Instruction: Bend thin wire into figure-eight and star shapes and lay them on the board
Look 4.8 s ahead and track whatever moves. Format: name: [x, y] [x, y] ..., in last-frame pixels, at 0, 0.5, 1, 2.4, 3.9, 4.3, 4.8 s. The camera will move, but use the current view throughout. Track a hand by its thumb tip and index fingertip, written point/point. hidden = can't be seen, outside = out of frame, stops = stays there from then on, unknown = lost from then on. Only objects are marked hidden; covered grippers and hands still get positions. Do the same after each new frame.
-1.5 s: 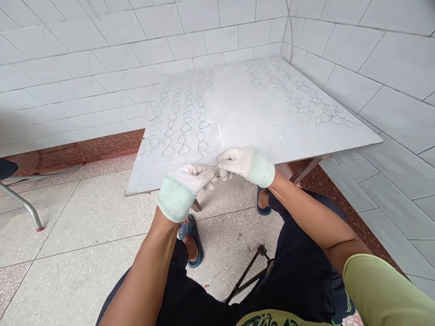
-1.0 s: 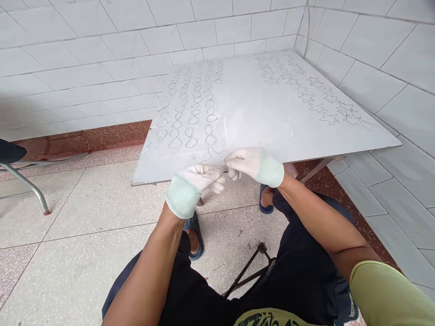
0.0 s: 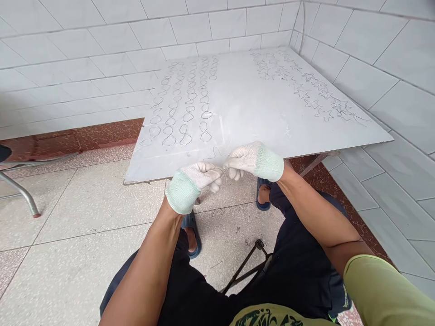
thin wire star piece: [217, 158] [213, 155] [215, 152] [212, 156] [219, 172] [218, 174] [221, 175]
left hand: [226, 175]/[219, 179] [223, 169]/[218, 179] [223, 167]/[223, 180] [214, 165]/[215, 164] [216, 180]/[221, 190] [218, 178]/[222, 187] [216, 183]/[225, 183]
right hand: [220, 165]/[228, 174] [225, 168]/[219, 170] [225, 168]/[226, 171] [217, 168]/[227, 180] [221, 168]/[228, 178] [217, 167]/[226, 180] [222, 171]/[236, 184]

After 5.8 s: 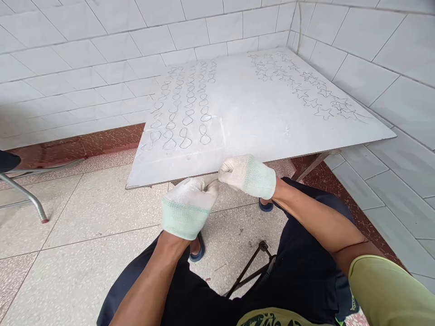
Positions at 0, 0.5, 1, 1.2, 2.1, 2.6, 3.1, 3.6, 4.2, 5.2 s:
thin wire star piece: [217, 179] [218, 181] [218, 185] [219, 184] [220, 189] [216, 182] [211, 167] stops
right hand: [219, 175]/[227, 183] [218, 171]/[227, 180] [216, 180]/[228, 188] [216, 178]/[228, 187] [220, 187]/[224, 192] [220, 179]/[215, 177] [215, 187]/[208, 181] [224, 190]/[223, 192] [213, 193]/[224, 194] [218, 188]/[225, 196]

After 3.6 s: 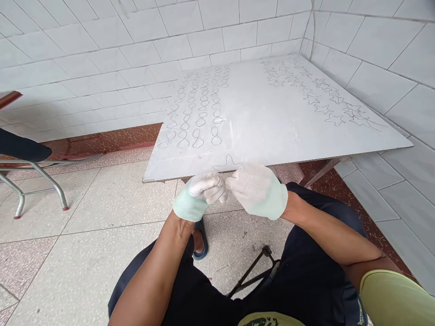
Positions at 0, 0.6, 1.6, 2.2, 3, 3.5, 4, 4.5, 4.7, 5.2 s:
left hand: [223, 178]/[207, 193] [222, 176]/[212, 197] [223, 181]/[219, 199] [219, 184]/[211, 198] [217, 184]/[209, 199] unknown
right hand: [232, 189]/[231, 190] [222, 190]/[232, 193] [226, 186]/[233, 195] [225, 189]/[229, 193] [225, 175]/[226, 185] [227, 171]/[231, 182] [221, 177]/[227, 186] [232, 171]/[226, 168] [232, 172]/[230, 179] [230, 174]/[232, 179]

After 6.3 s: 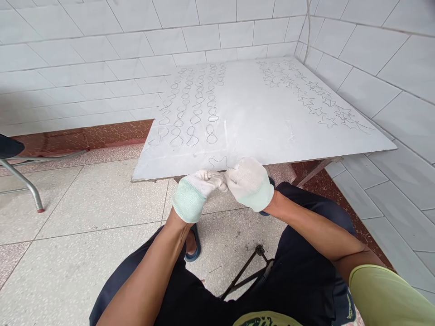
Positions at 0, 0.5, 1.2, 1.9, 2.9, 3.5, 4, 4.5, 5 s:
thin wire star piece: [217, 166] [203, 161] [212, 169] [209, 165] [213, 168] [210, 164] [211, 164] [213, 170] [216, 176]
left hand: [223, 182]/[223, 189] [217, 178]/[214, 187] unknown
right hand: [228, 177]/[232, 180] [222, 174]/[226, 168] [223, 177]/[220, 183] [220, 176]/[224, 182] [226, 176]/[231, 189] [226, 172]/[227, 175] [224, 172]/[217, 165] [219, 174]/[220, 183] [220, 182]/[220, 193]

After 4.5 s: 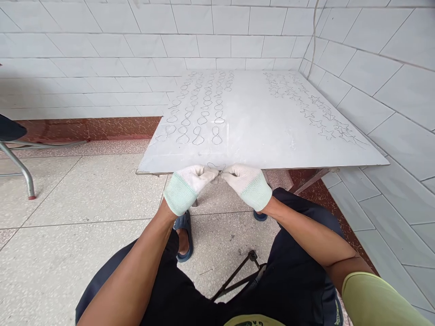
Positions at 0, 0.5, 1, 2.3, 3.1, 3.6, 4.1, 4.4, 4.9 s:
left hand: [218, 173]/[214, 182] [219, 173]/[212, 184] [220, 175]/[215, 184] [217, 181]/[217, 190] [214, 181]/[214, 188] [215, 181]/[215, 187] [216, 182]/[215, 188] [218, 185]/[221, 193] [218, 185]/[218, 194]
right hand: [222, 173]/[222, 182] [222, 181]/[222, 191] [227, 169]/[228, 180] [227, 184]/[227, 184] [228, 174]/[232, 179] [228, 176]/[229, 180] [226, 178]/[230, 180] [228, 184]/[231, 187] [230, 186]/[229, 186]

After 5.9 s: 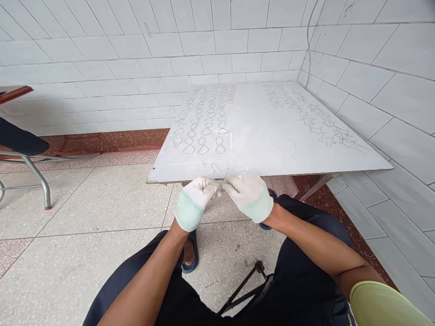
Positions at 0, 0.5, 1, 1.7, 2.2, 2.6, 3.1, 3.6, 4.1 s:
thin wire star piece: [219, 173] [222, 173] [221, 178] [222, 180] [227, 189] [230, 192] [228, 195] [229, 191] [230, 191]
left hand: [216, 185]/[215, 194] [223, 182]/[220, 194] [225, 189]/[223, 195] [225, 186]/[224, 192] [229, 198]/[222, 205] [226, 202]/[222, 210] [225, 204]/[224, 207] [228, 204]/[225, 208] [229, 204]/[223, 212]
right hand: [226, 187]/[222, 187] [228, 182]/[227, 196] [227, 185]/[229, 196] [228, 187]/[228, 196] [232, 182]/[229, 185] [234, 191]/[232, 189] [233, 193]/[237, 195] [232, 186]/[231, 186] [235, 182]/[236, 190]

